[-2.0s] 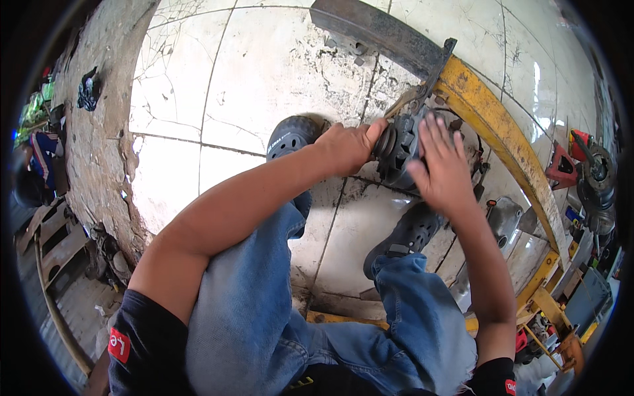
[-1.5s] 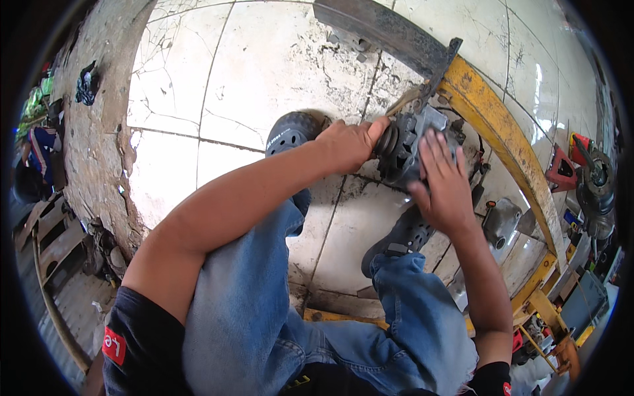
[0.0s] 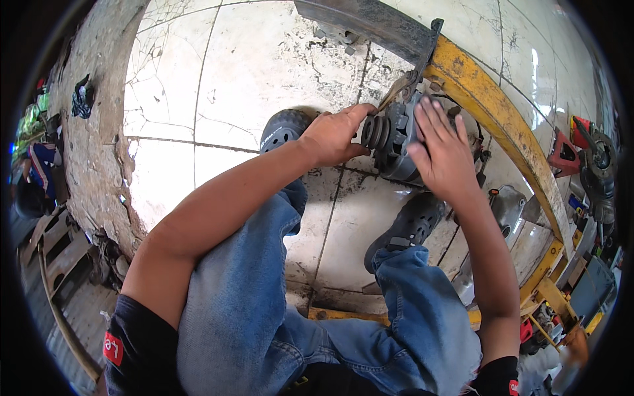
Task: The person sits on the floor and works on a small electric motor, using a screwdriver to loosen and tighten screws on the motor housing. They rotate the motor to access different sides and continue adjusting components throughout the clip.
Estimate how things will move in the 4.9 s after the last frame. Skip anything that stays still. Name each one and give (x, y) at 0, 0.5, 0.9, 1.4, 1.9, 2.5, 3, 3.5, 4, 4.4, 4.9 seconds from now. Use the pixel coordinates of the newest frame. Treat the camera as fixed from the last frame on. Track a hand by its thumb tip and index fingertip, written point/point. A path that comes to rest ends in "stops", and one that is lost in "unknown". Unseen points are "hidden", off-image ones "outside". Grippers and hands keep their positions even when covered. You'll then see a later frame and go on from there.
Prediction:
folded sheet of sandpaper: hidden hidden hidden (428, 128) hidden hidden hidden (411, 166) (403, 147) (407, 167) (425, 172)
left hand: (364, 150)/(371, 111) (362, 152)/(367, 112) (367, 151)/(365, 112) (375, 142)/(361, 113) (380, 113)/(358, 137) (381, 125)/(368, 129) (365, 153)/(375, 112) (364, 149)/(361, 111) (364, 149)/(359, 112) (364, 150)/(361, 111) (366, 149)/(369, 110)
right hand: (406, 148)/(420, 108) (402, 138)/(419, 102) (402, 152)/(417, 113) (406, 168)/(414, 132) (416, 146)/(422, 113) (414, 162)/(416, 126) (403, 152)/(415, 116) (396, 193)/(404, 149) (399, 185)/(401, 140) (398, 198)/(407, 144) (412, 198)/(422, 145)

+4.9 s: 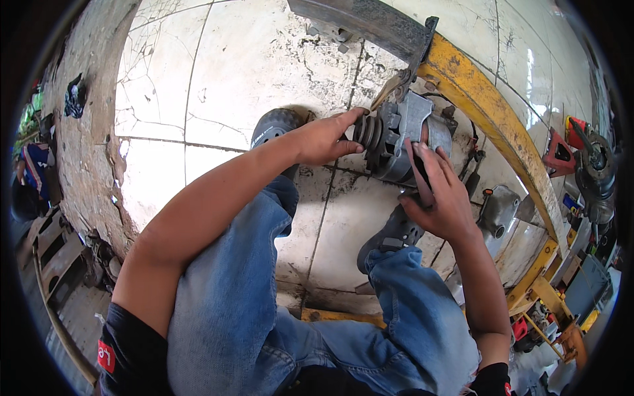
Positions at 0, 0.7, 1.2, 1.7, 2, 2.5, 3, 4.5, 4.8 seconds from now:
folded sheet of sandpaper: (419, 173) (413, 148) (419, 143) (420, 125) (418, 144) (416, 129) (402, 137) (466, 163) (460, 161)
left hand: (359, 150)/(362, 110) (359, 148)/(363, 111) (359, 148)/(362, 108) (362, 148)/(364, 109) (360, 149)/(363, 111) (359, 150)/(360, 110) (347, 149)/(347, 110) (348, 132)/(399, 132) (334, 128)/(363, 104)
right hand: (405, 200)/(417, 146) (393, 196)/(408, 143) (395, 180)/(414, 125) (398, 136)/(419, 94) (397, 175)/(414, 125) (395, 134)/(418, 95) (382, 163)/(402, 119) (464, 171)/(462, 155) (452, 174)/(455, 151)

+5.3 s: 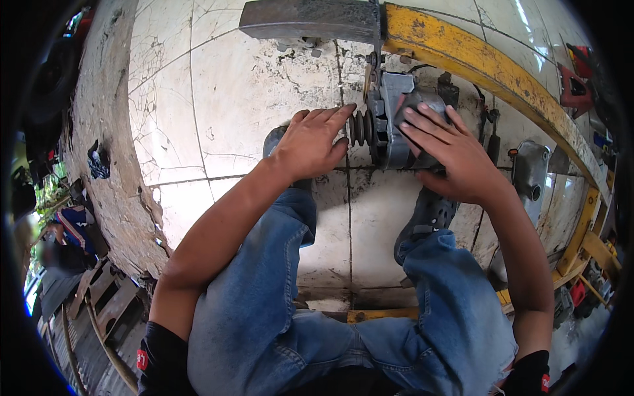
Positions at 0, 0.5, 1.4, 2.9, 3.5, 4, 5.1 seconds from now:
folded sheet of sandpaper: (412, 121) (391, 120) (385, 126) (404, 130) (385, 131) (401, 130) (397, 130)
right hand: (422, 170)/(407, 125) (423, 147)/(419, 139) (406, 154)/(394, 132) (422, 150)/(414, 131) (408, 157)/(398, 133) (420, 153)/(410, 133) (418, 162)/(407, 133)

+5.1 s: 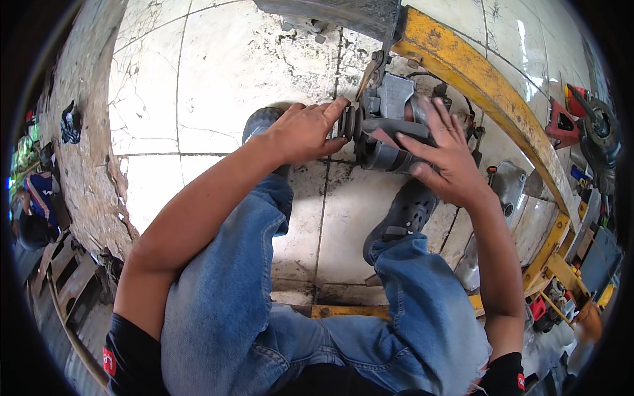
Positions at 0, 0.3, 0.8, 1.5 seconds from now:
folded sheet of sandpaper: (392, 131) (395, 131) (384, 128) (375, 128)
right hand: (409, 165)/(401, 135) (412, 155)/(401, 135) (404, 157)/(393, 135) (396, 155)/(386, 137)

